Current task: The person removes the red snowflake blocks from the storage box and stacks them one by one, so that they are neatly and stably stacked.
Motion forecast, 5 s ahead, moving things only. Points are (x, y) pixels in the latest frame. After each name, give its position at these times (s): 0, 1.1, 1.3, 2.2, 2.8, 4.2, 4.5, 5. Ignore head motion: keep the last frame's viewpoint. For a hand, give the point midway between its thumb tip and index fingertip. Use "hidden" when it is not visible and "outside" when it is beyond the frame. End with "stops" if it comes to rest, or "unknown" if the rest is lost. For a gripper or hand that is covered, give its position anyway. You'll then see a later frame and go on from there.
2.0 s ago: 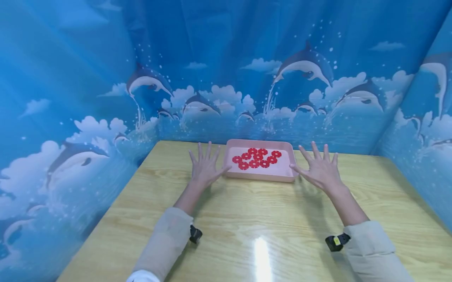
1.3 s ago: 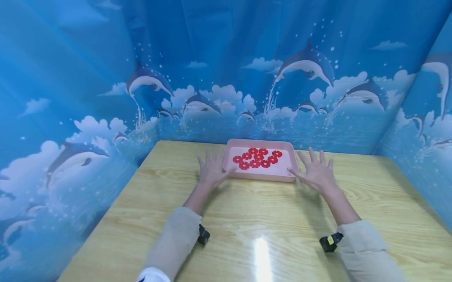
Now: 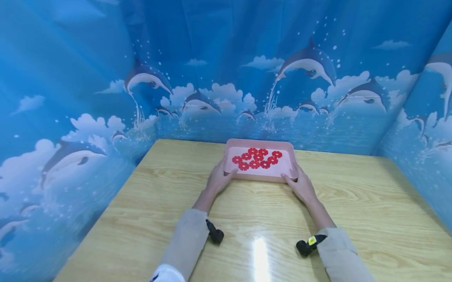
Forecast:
pink plastic tray: (260, 161) (261, 175) (260, 178) (260, 188) (260, 193) (258, 198) stops
left hand: (230, 161) (228, 176) (227, 179) (224, 190) (223, 196) (221, 202) (221, 203) (216, 194)
right hand: (289, 168) (292, 184) unknown

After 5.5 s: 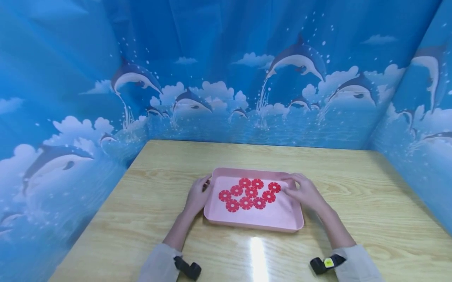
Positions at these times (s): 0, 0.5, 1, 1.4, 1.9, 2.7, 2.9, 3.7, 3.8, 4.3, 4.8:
red snowflake block: (274, 187) (274, 187) (274, 186) (273, 186) (272, 187) (272, 189) (272, 189) (272, 189) (272, 189) (276, 185) (293, 185)
right hand: (282, 184) (276, 185) (276, 186) (275, 186) (274, 187) (274, 190) (273, 190) (274, 191) (274, 190) (277, 188) (295, 187)

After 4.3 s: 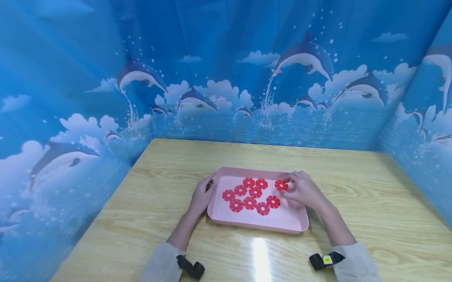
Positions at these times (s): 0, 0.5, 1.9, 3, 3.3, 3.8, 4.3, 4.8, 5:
red snowflake block: (281, 186) (299, 186) (321, 195) stops
right hand: (282, 188) (300, 187) (322, 196) (322, 196) (320, 191) (296, 193) (277, 198) (274, 202) (273, 203)

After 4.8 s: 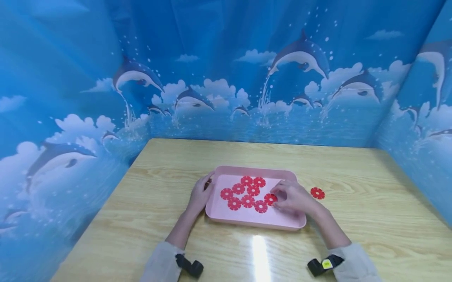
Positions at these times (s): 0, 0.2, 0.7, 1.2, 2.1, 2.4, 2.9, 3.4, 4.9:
red snowflake block: (270, 200) (271, 199) (272, 200) (273, 197) (292, 188) (301, 187) (314, 187) (320, 188) (319, 192)
right hand: (271, 200) (271, 201) (272, 201) (273, 199) (292, 192) (301, 190) (316, 188) (322, 189) (321, 193)

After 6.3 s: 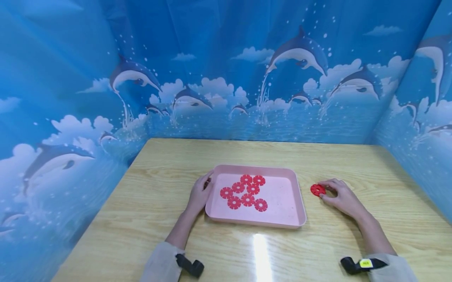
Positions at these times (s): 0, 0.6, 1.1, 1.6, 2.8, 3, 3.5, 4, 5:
right hand: (319, 190) (319, 190) (319, 190) (319, 190) (318, 190) (318, 190) (319, 191) (319, 190) (273, 191)

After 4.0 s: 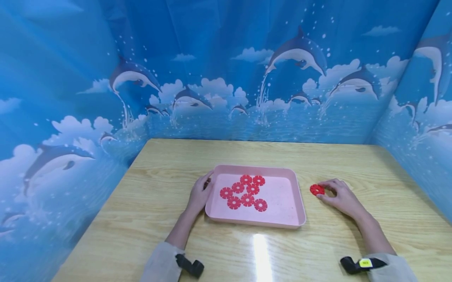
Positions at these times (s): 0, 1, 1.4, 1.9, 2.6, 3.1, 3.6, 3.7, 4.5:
red snowflake block: (247, 200) (247, 200) (247, 200) (247, 200) (247, 200) (249, 196) (262, 192) (266, 190) (299, 182)
right hand: (318, 190) (272, 191) (252, 199) (246, 202) (246, 202) (249, 199) (263, 193) (267, 192) (299, 184)

